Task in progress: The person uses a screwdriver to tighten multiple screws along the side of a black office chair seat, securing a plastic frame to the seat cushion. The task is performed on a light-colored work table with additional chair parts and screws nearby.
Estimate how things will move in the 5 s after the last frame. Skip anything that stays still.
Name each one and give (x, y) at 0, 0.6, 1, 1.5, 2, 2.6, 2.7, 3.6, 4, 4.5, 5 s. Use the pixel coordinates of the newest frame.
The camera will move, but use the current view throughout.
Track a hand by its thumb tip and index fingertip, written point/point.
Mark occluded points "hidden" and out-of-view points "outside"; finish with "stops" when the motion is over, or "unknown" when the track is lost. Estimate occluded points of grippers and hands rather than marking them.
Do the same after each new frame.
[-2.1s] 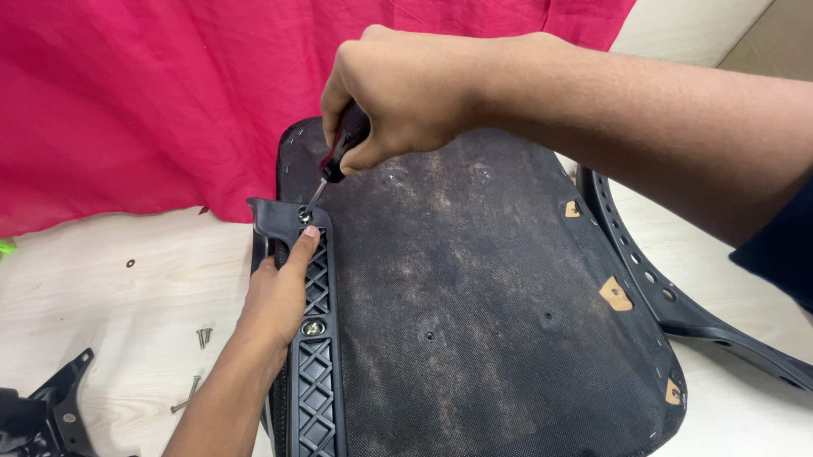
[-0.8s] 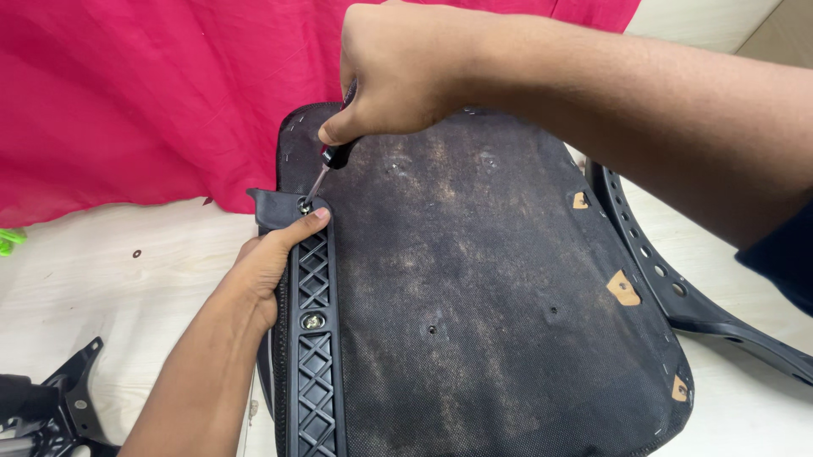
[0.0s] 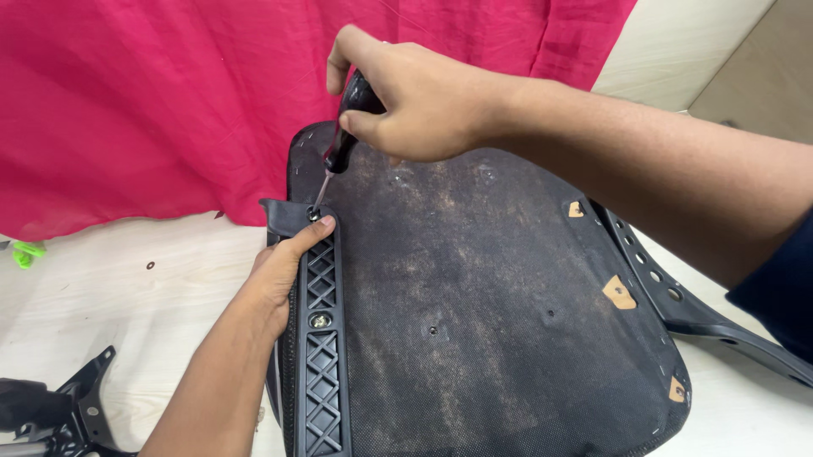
black-handled screwdriver: (339, 152) (326, 149) (330, 147) (332, 156) (334, 148) (325, 154) (323, 153) (339, 162) stops
right hand: (353, 119)/(347, 86) (312, 115)/(329, 82) (318, 113)/(341, 87) (330, 132)/(350, 105) (337, 128)/(324, 91) (317, 134)/(324, 104) (314, 128)/(331, 102) (354, 164)/(346, 146) (338, 160)/(342, 138) (345, 151)/(397, 130) (362, 160)/(357, 145)

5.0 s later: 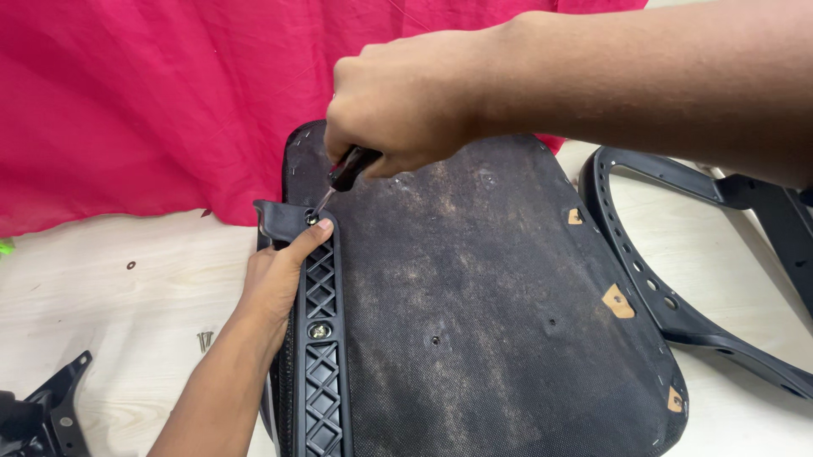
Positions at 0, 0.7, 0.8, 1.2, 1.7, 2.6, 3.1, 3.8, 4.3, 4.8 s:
black-handled screwdriver: (346, 173) (334, 176) (338, 178) (349, 179) (351, 191) (342, 201) (338, 182) (330, 210) (328, 217) (329, 223)
right hand: (370, 175)/(365, 156) (355, 172)/(342, 164) (362, 170)/(355, 164) (362, 184)/(363, 181) (368, 191)/(385, 162) (349, 177)/(366, 166) (373, 150)/(390, 146) (366, 166)/(357, 164) (373, 175)/(362, 166) (379, 189)/(371, 182)

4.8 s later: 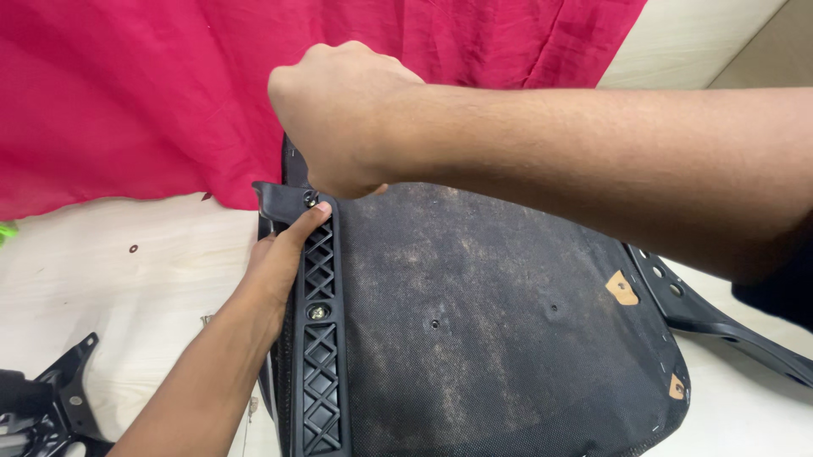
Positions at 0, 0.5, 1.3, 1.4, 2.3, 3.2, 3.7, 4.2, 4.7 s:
black-handled screwdriver: (316, 192) (373, 198) (408, 262) (408, 275) (427, 395) (453, 419) (463, 443) outside outside
left hand: (326, 210)/(330, 232) (324, 291)/(322, 317) (311, 347)/(321, 363) (311, 347)/(324, 364) (288, 365)/(316, 355) outside/(288, 391) outside/(302, 389) outside/(312, 397) outside/(302, 386)
right hand: (367, 157)/(359, 150) (382, 215)/(382, 188) (410, 288)/(405, 244) (418, 301)/(397, 254) (445, 425)/(418, 381) (474, 451)/(455, 403) outside/(474, 415) outside/(460, 431) outside/(466, 430)

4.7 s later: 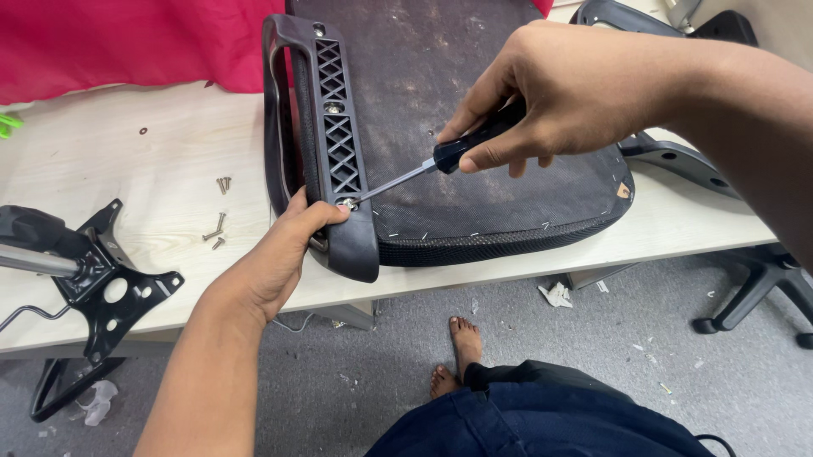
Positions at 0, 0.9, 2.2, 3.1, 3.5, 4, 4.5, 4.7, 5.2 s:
black-handled screwdriver: (451, 155) (450, 153) (426, 140) (387, 126) (358, 114) (327, 97) (352, 80) (353, 82) (369, 100)
left hand: (344, 209)/(329, 181) (345, 203)/(328, 183) (343, 202)/(333, 180) (341, 202)/(329, 180) (333, 198)/(331, 183) (342, 198)/(324, 188) (316, 172)/(305, 187) (315, 172)/(310, 188) (327, 174)/(320, 191)
right hand: (475, 166)/(465, 136) (471, 160)/(464, 138) (438, 150)/(437, 126) (399, 41)/(394, 47) (326, 36)/(337, 6) (285, 75)/(261, 4) (329, 62)/outside (339, 61)/outside (367, 80)/(330, 19)

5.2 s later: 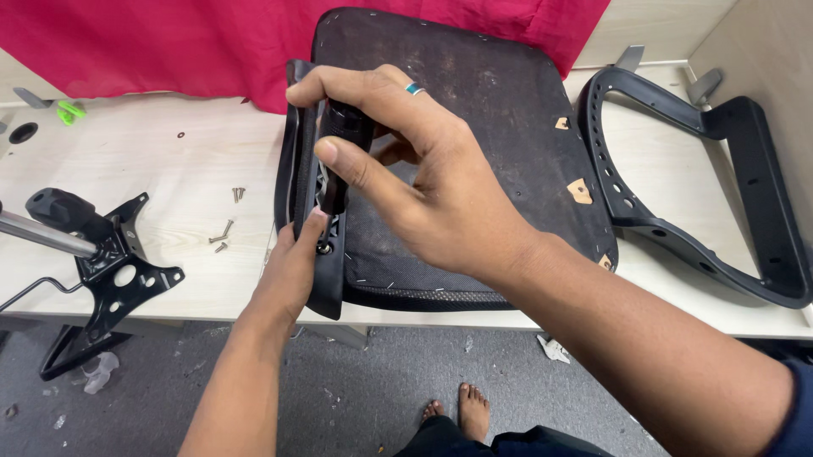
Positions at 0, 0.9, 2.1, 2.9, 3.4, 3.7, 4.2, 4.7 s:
black-handled screwdriver: (337, 178) (329, 194) (292, 211) (275, 236) (296, 236) (303, 232) (313, 227) (322, 228)
left hand: (320, 211)/(318, 221) (333, 206)/(307, 227) (330, 206)/(333, 232) (329, 208)/(321, 228) stops
right hand: (334, 163)/(311, 104) (316, 172)/(310, 103) (289, 192)/(273, 113) (272, 219)/(248, 148) (302, 214)/(284, 133) (344, 202)/(340, 110) (344, 187)/(342, 107) (335, 199)/(329, 126)

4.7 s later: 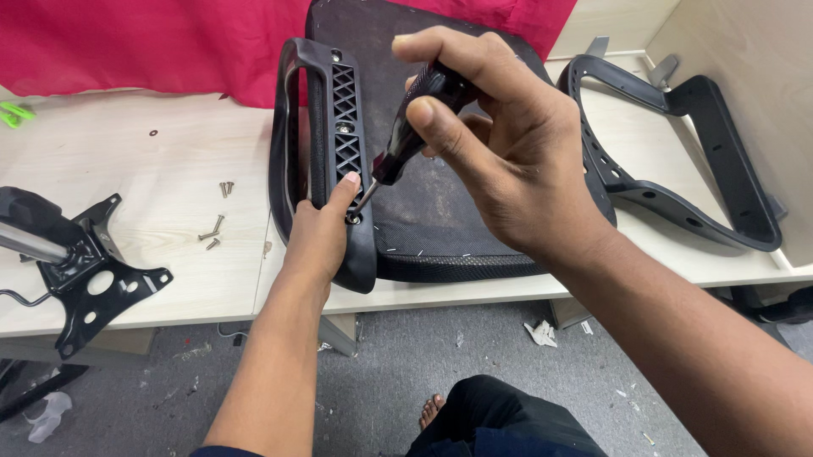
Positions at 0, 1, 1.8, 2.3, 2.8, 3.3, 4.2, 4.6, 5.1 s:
black-handled screwdriver: (395, 157) (408, 160) (408, 168) (416, 162) (418, 163) (408, 160) (416, 155) (412, 158) (422, 152)
left hand: (351, 176)/(332, 210) (351, 177)/(329, 209) (350, 178)/(309, 204) (351, 177)/(306, 203) (350, 177)/(309, 205) (353, 178)/(307, 206) (354, 178)/(325, 206) (356, 181)/(344, 219) (358, 180)/(343, 212)
right hand: (417, 119)/(403, 54) (438, 130)/(410, 44) (439, 142)/(420, 77) (452, 124)/(438, 32) (443, 129)/(438, 66) (435, 133)/(435, 39) (465, 115)/(454, 26) (447, 119)/(431, 45) (462, 117)/(455, 28)

